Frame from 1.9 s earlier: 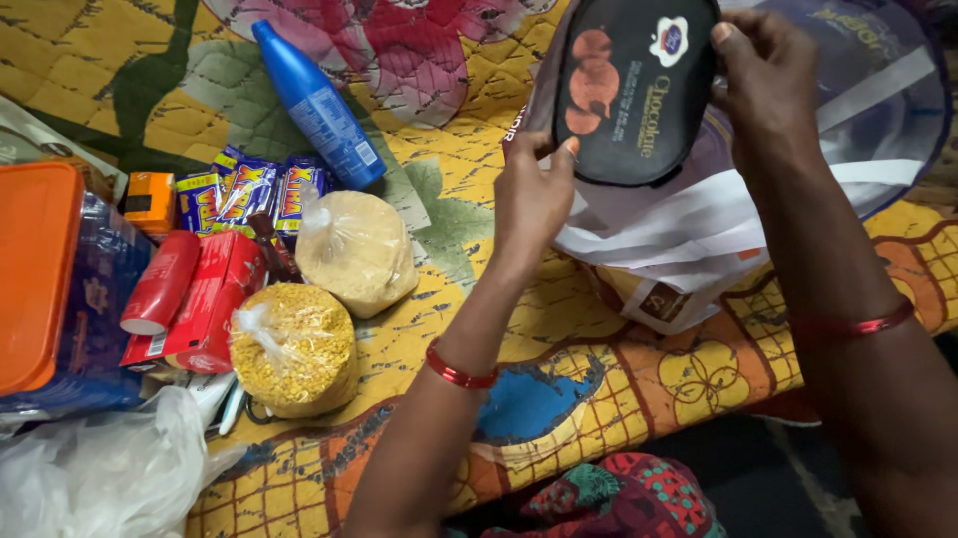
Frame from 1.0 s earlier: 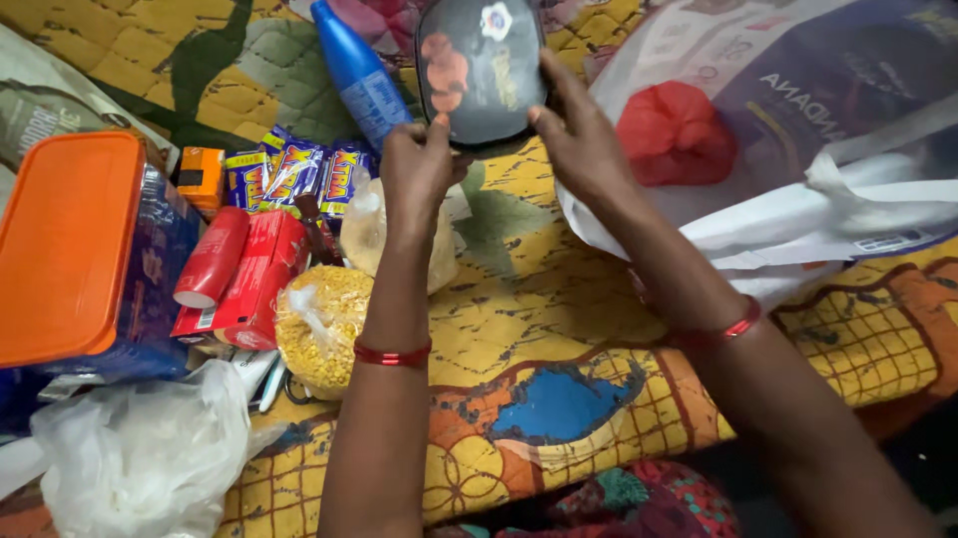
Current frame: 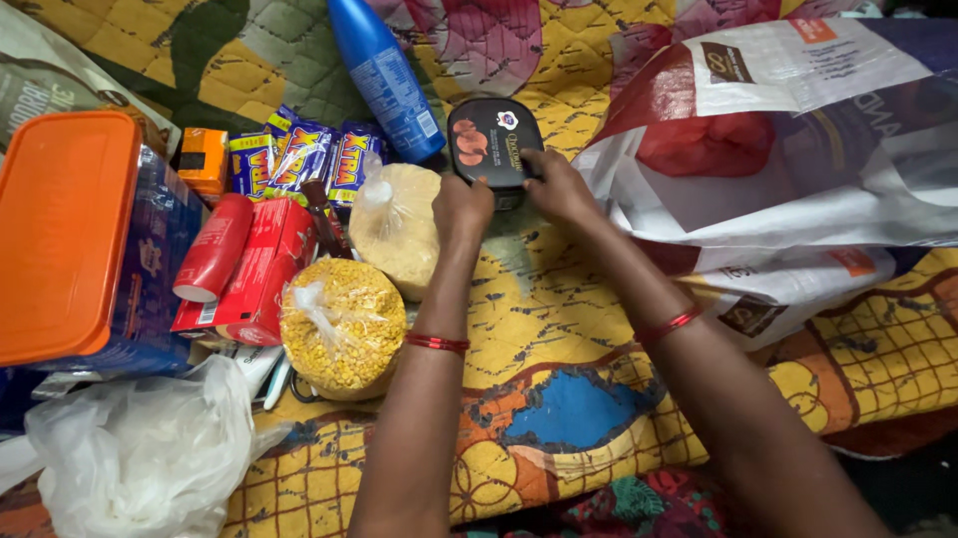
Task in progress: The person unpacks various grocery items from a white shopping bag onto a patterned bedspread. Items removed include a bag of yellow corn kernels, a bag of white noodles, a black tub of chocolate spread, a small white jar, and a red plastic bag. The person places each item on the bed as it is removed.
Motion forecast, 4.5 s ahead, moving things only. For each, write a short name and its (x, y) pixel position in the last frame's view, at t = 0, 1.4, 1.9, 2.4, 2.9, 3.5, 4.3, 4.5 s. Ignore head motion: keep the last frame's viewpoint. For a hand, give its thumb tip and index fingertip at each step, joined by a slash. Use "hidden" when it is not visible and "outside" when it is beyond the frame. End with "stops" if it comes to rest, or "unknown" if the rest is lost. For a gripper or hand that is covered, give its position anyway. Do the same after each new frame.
small white jar: hidden hidden hidden hidden hidden (810, 266) (819, 198) (824, 185)
white and purple shopping bag: (771, 172) (866, 158) (905, 160) (872, 159) (881, 167) (886, 176) (905, 168) (906, 168)
left hand: (483, 179)/(464, 186) (615, 144)/(573, 111) (742, 183)/(723, 143) (752, 292)/(750, 272) (733, 304)/(733, 305) (748, 311)/(766, 307) (729, 302)/(744, 286) (747, 280)/(724, 259)
right hand: (530, 185)/(527, 154) (717, 170)/(715, 164) (762, 234)/(775, 238) (776, 319)/(769, 310) (778, 297)/(762, 263) (807, 294)/(828, 220) (794, 229)/(849, 132) (794, 216)/(862, 107)

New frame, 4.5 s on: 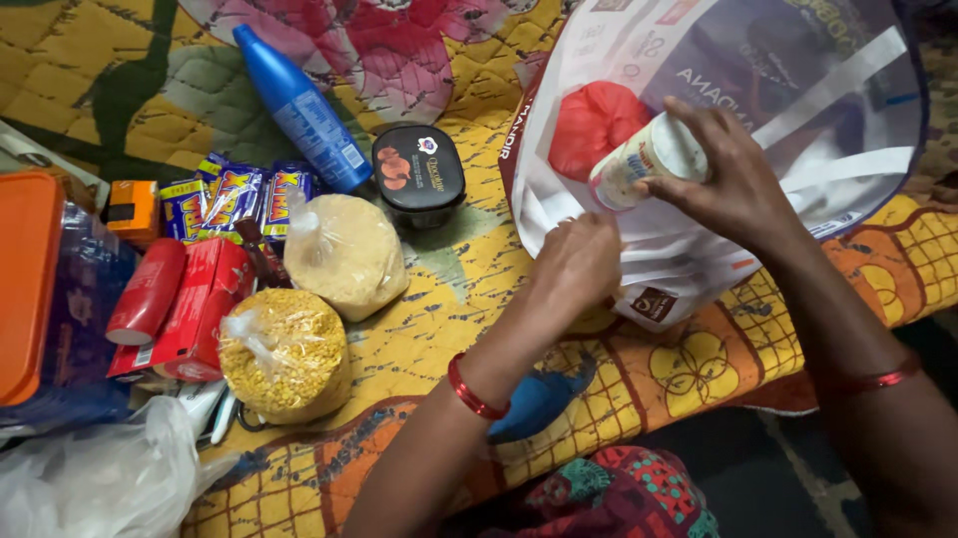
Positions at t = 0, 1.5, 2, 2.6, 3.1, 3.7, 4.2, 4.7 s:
small white jar: (647, 164) (431, 232) (421, 239) (417, 232) (422, 236) (414, 237) stops
white and purple shopping bag: (711, 142) (637, 162) (637, 162) (637, 162) (637, 162) (703, 149) (707, 147) (694, 158)
left hand: (619, 255)/(601, 240) (422, 269)/(406, 254) (415, 270)/(392, 257) (411, 266)/(381, 238) (395, 229)/(381, 212) (515, 169)/(496, 132) (629, 182)/(627, 150) (612, 203)/(605, 193)
right hand: (642, 194)/(670, 98) (413, 263)/(412, 198) (413, 269)/(426, 196) (417, 271)/(433, 225) (450, 264)/(452, 233) (547, 202)/(544, 169) (661, 183)/(658, 166) (669, 168)/(662, 160)

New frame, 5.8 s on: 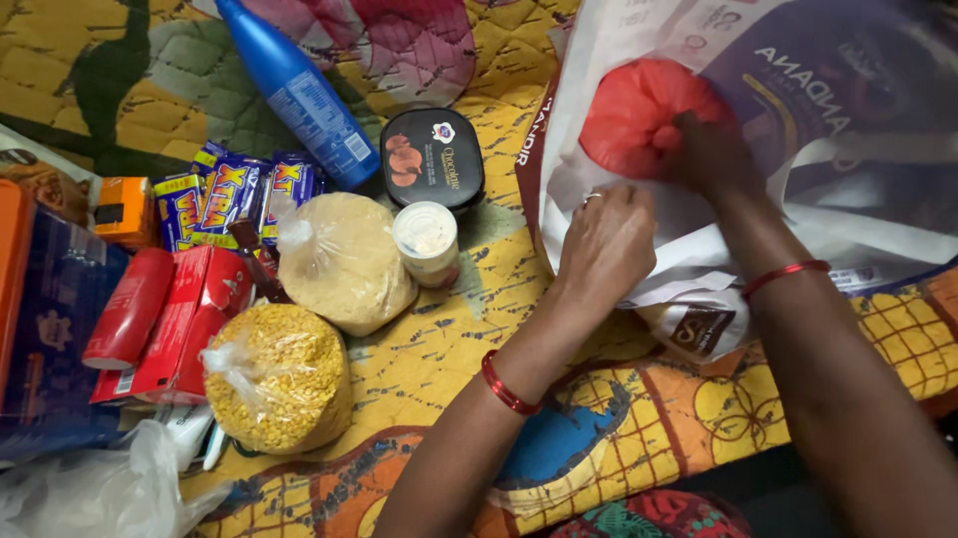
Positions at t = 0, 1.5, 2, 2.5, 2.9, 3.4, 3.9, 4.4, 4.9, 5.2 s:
knotted red plastic bag: (647, 118) (715, 109) (745, 135) (730, 183) (675, 224) (564, 288) (470, 338) (445, 375) (429, 395) (424, 401)
white and purple shopping bag: (733, 164) (771, 182) (752, 194) stops
left hand: (638, 224)/(638, 212) (653, 229)/(638, 186) (669, 225)/(624, 150) (640, 234)/(563, 134) (589, 288)/(513, 164) (492, 348)/(437, 232) (408, 386)/(382, 298) (385, 406)/(363, 374) (385, 394)/(371, 370) (382, 385)/(378, 359)
right hand: (659, 154)/(676, 127) (794, 67)/(799, 65) (878, 72)/(906, 76) (867, 134)/(871, 120) (817, 177)/(808, 174) (646, 261)/(662, 255) (497, 317)/(505, 304) (454, 356)/(456, 343) (435, 396)/(436, 379) (414, 419)/(417, 402)

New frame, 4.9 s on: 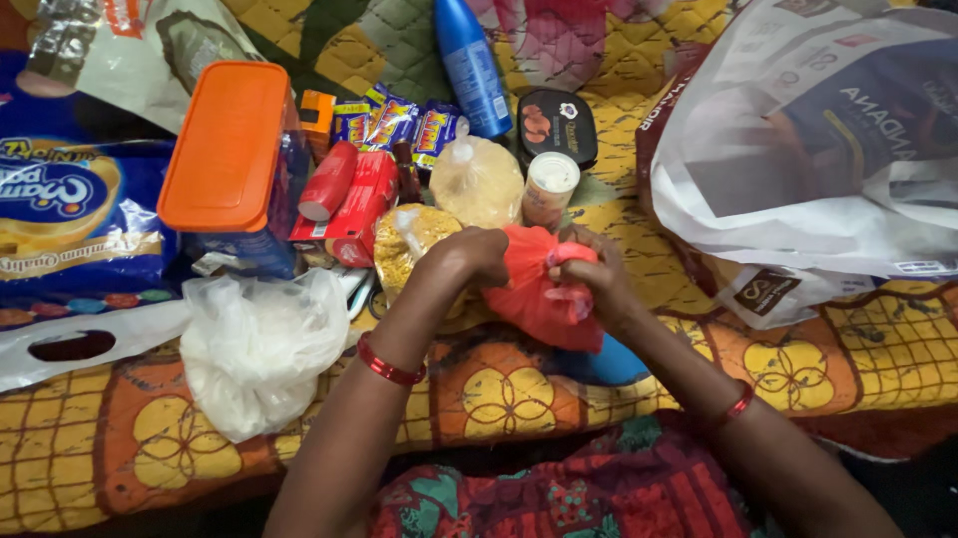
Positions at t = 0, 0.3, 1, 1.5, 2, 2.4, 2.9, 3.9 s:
white and purple shopping bag: (805, 161) (805, 161) (805, 161) (805, 161) (805, 161) (849, 175) (880, 170) (885, 167)
left hand: (501, 282)/(488, 266) (497, 277)/(493, 261) (511, 278)/(511, 266) (522, 280)/(522, 262) (532, 288)/(543, 257) (529, 293)/(542, 258) (529, 294)/(542, 254) (523, 287)/(541, 253)
right hand: (562, 270)/(563, 260) (543, 283)/(544, 275) (532, 279)/(534, 262) (576, 247)/(573, 245) (584, 284)/(587, 254) (681, 277)/(689, 291) (712, 260)/(719, 262) (760, 246)/(769, 228)

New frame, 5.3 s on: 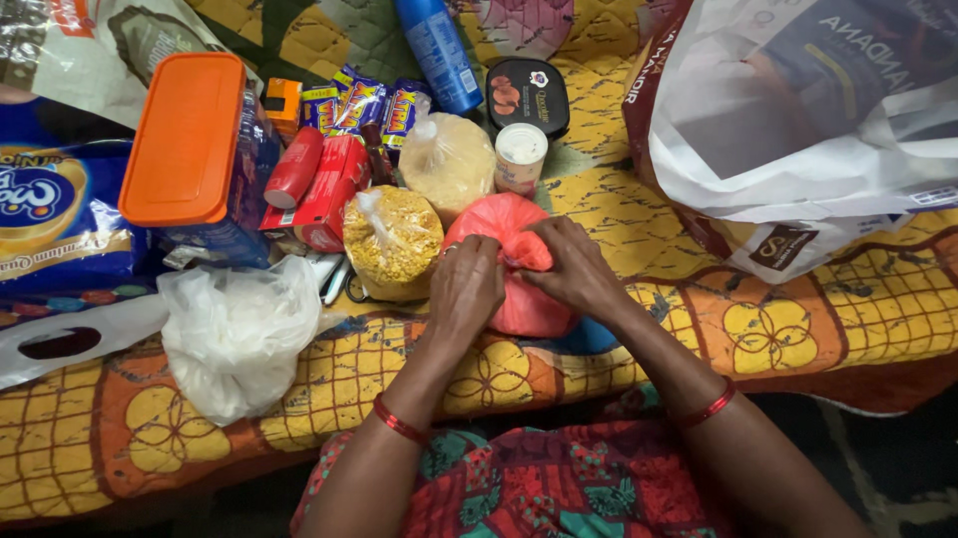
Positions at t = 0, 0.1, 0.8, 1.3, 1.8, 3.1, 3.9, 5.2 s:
right hand: (521, 279)/(530, 228) (519, 286)/(532, 224) (517, 284)/(526, 234) (519, 284)/(526, 234) (526, 279)/(534, 235) (528, 276)/(537, 241) (525, 274)/(535, 244) (525, 273)/(541, 249)

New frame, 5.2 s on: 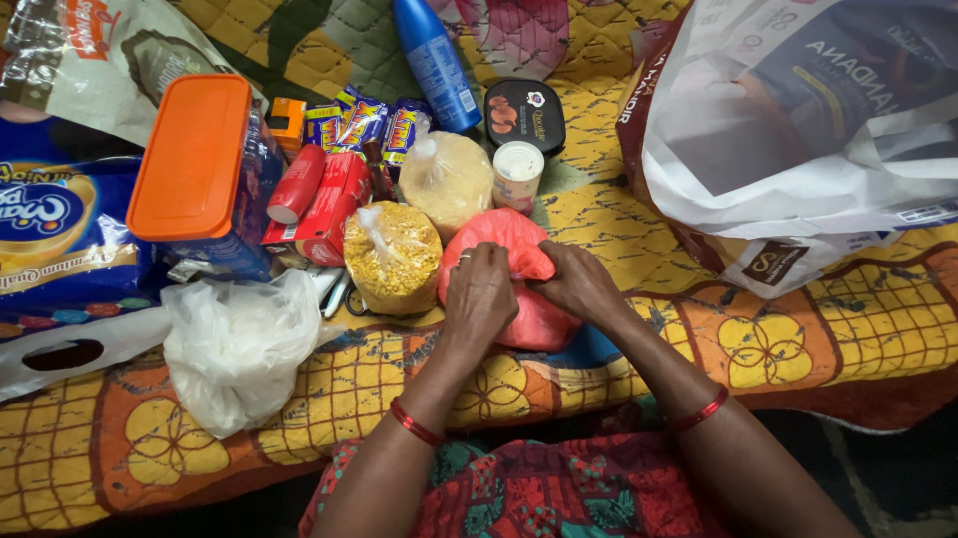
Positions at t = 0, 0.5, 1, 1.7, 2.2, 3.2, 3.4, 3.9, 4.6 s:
white and purple shopping bag: (793, 136) (793, 136) (793, 136) (793, 136) (793, 136) (793, 136) (793, 136) (842, 136) (816, 141)
left hand: (502, 275)/(501, 255) (502, 276)/(500, 259) (507, 269)/(504, 258) (513, 256)/(501, 237) (520, 254)/(509, 218) stops
right hand: (524, 284)/(540, 260) (525, 283)/(543, 257) (532, 274)/(534, 245) (522, 278)/(529, 238) (526, 270)/(545, 260) (542, 258)/(544, 242) (586, 232)/(592, 217) (661, 208)/(676, 207) (581, 237)/(581, 229)

